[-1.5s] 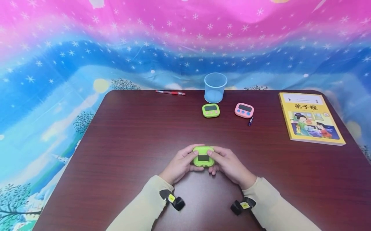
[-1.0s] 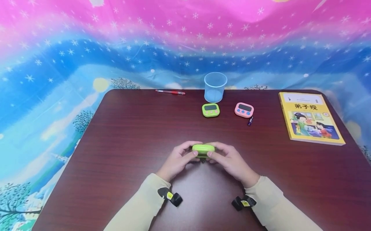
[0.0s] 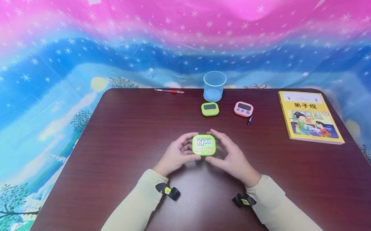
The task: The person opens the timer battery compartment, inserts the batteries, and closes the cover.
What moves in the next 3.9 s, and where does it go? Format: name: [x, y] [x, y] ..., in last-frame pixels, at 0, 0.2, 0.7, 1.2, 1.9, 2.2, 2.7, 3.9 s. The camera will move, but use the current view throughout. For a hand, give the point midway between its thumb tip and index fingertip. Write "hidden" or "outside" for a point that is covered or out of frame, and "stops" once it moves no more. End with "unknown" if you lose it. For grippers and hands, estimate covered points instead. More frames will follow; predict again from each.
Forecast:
green digital timer with lit display: [204, 145] [203, 144] [204, 144] [204, 143] [194, 134] [189, 127] [185, 119] [180, 110]
left hand: [201, 146] [201, 145] [202, 145] [201, 144] [192, 135] [187, 127] [182, 120] [177, 111]
right hand: [209, 145] [211, 143] [211, 142] [211, 143] [201, 135] [197, 128] [192, 121] [188, 112]

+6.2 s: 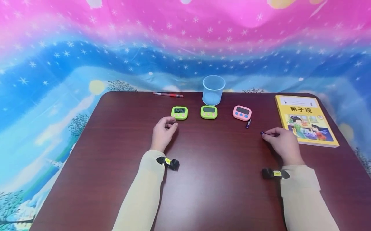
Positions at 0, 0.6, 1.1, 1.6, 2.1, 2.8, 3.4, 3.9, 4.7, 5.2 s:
green digital timer with blank display: [209, 112] [209, 112] [209, 112] [209, 112] [209, 112] [209, 112] [209, 112] [209, 113] [208, 124] [206, 138]
small dark battery: [263, 133] hidden hidden [281, 143] stops
left hand: [178, 121] [186, 120] [194, 120] [195, 121] unknown
right hand: [266, 135] [264, 128] [241, 125] [226, 125] [227, 129] [224, 121] [218, 113] [216, 114] [217, 127] [215, 139]

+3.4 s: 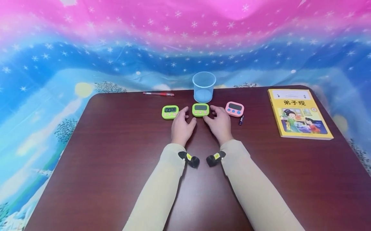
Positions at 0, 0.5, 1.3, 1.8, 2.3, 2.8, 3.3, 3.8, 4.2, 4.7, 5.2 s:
green digital timer with blank display: [201, 110] [200, 111] [199, 123] [197, 138] [199, 145] stops
left hand: [193, 112] [196, 113] [198, 123] [197, 138] [198, 146] stops
right hand: [209, 111] [207, 113] [209, 126] [207, 139] [207, 147] [206, 147] [210, 143] [248, 124] [250, 124] [250, 123] [237, 129]

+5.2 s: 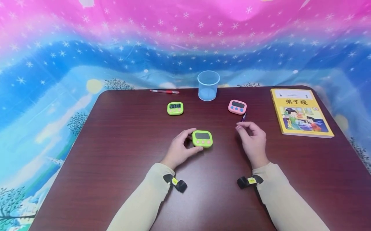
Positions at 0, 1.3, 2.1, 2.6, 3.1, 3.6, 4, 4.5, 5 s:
left hand: [201, 139] [204, 140] [206, 142] [208, 145] [209, 144] [208, 143] [211, 141] [211, 141] [207, 139]
right hand: [240, 125] [211, 141] [212, 140] [208, 142] stops

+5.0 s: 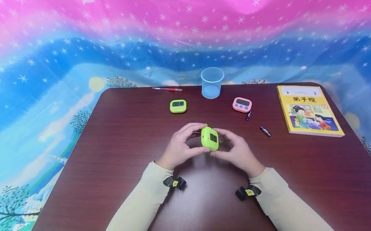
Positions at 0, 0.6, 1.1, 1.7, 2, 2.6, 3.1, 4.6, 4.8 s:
green digital timer with blank display: [210, 139] [210, 136] [209, 132] [211, 132] [209, 136] [212, 140] [208, 135] [213, 146] [216, 149]
green battery cover: hidden [210, 143] [211, 138] [216, 137] [216, 139] [221, 139] [215, 130] [213, 139] [216, 141]
right hand: [213, 142] [218, 138] [219, 133] [219, 132] [217, 133] [219, 132] [217, 135] [218, 136] [220, 139]

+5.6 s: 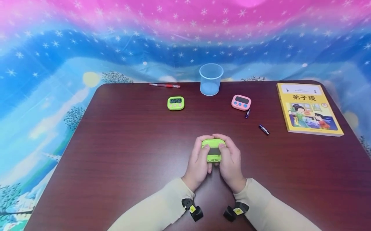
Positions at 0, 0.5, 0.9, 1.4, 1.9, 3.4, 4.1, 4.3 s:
green digital timer with blank display: [213, 150] [212, 151] [211, 149] [212, 150] [207, 145] [197, 140] stops
green battery cover: [213, 142] [212, 144] [211, 142] [212, 141] [208, 137] [222, 134] [225, 137] [226, 137]
left hand: [212, 141] [211, 142] [211, 141] [212, 141] [210, 137] [198, 139] stops
right hand: [219, 140] [218, 141] [214, 140] [214, 141] [215, 137] [230, 132] [233, 138] [234, 139]

